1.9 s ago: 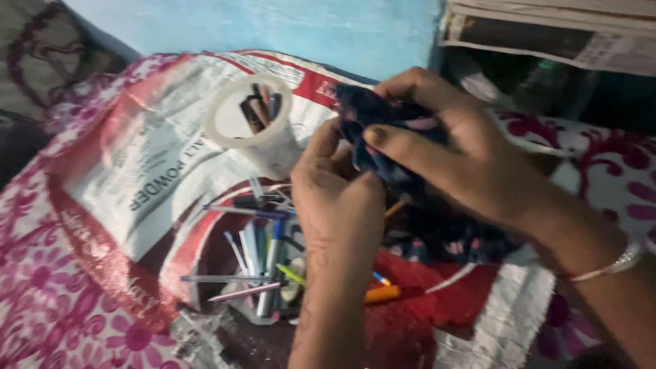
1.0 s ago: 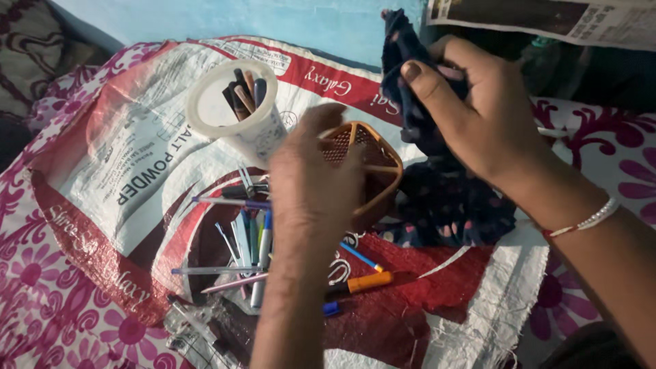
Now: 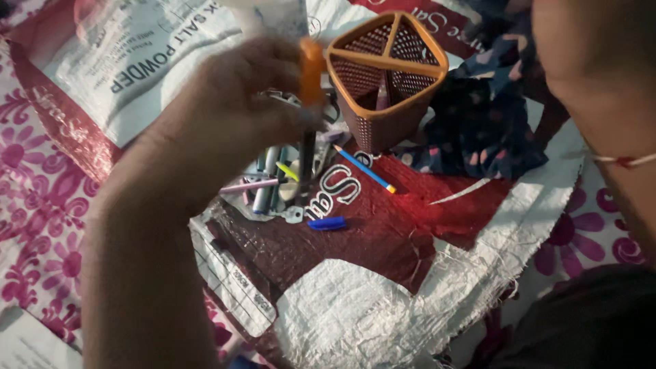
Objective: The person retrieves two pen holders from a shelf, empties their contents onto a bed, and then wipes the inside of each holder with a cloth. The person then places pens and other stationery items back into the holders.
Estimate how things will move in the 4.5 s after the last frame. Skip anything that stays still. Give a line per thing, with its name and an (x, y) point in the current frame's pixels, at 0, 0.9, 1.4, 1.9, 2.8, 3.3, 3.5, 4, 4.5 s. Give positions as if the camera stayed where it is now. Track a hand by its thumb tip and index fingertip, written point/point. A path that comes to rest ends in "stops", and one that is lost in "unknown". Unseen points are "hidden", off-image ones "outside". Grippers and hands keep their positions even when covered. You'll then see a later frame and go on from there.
navy polka-dot cloth: (484, 113) (481, 87) (504, 67) (481, 89) (486, 88) (490, 83) (493, 74) (540, 9) (501, 36)
black pen with orange cap: (310, 113) outside outside outside (389, 20) stops
white marker with blue cap: (264, 187) (264, 187) (264, 187) (264, 187) (264, 187) (264, 187) (300, 134) (281, 50) outside
left hand: (326, 120)/(330, 79) outside outside (370, 15)/outside (249, 81)/(231, 58) (263, 152)/(255, 119) (297, 150)/(280, 131) (262, 30)/(248, 8) outside
right hand: (449, 4)/outside outside/(443, 7) outside outside/(476, 14) outside outside outside outside outside

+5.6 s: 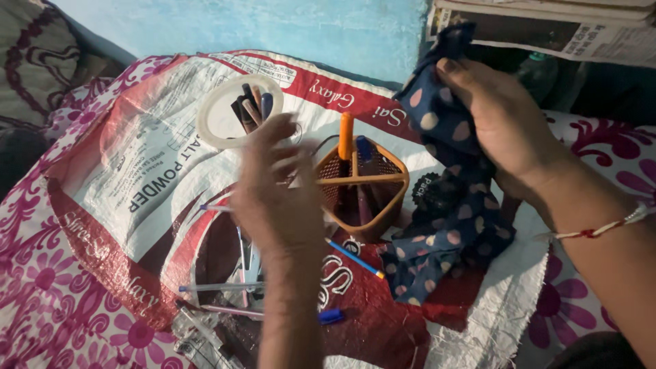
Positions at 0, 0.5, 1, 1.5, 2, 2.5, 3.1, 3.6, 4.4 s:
navy polka-dot cloth: (451, 174) (428, 201) (434, 183) (423, 175) (419, 212) (450, 204) (443, 203) (437, 201) (415, 202)
clear pen with purple cap: (217, 208) (217, 208) (217, 208) (207, 197) (310, 126) (273, 140) (334, 161) stops
blue pencil: (356, 258) (356, 258) (356, 258) (356, 258) (356, 258) (356, 258) (356, 258) (356, 258) (318, 207)
left hand: (310, 147)/(287, 122) (276, 224)/(270, 206) (280, 225)/(275, 212) (209, 183)/(180, 166) (308, 110)/(268, 81) (270, 113)/(239, 86) (337, 158)/(314, 107) (346, 242)/(333, 252) (296, 190)/(300, 178)
right hand: (451, 66)/(426, 83) (383, 140)/(373, 123) (406, 113)/(401, 94) (423, 56)/(402, 85) (365, 163)/(332, 97) (437, 135)/(407, 110) (423, 142)/(395, 112) (402, 150)/(402, 118) (379, 141)/(380, 154)

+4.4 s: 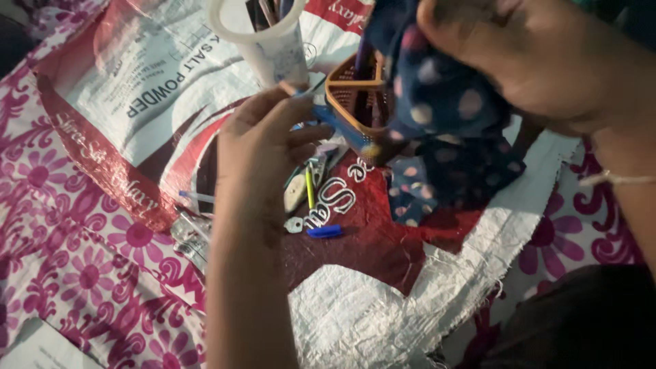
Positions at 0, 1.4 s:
navy polka-dot cloth: (446, 118) (512, 91)
blue pencil: (333, 121) (401, 16)
left hand: (306, 104)/(310, 94) (386, 23)/outside
right hand: (419, 35)/(413, 59) outside

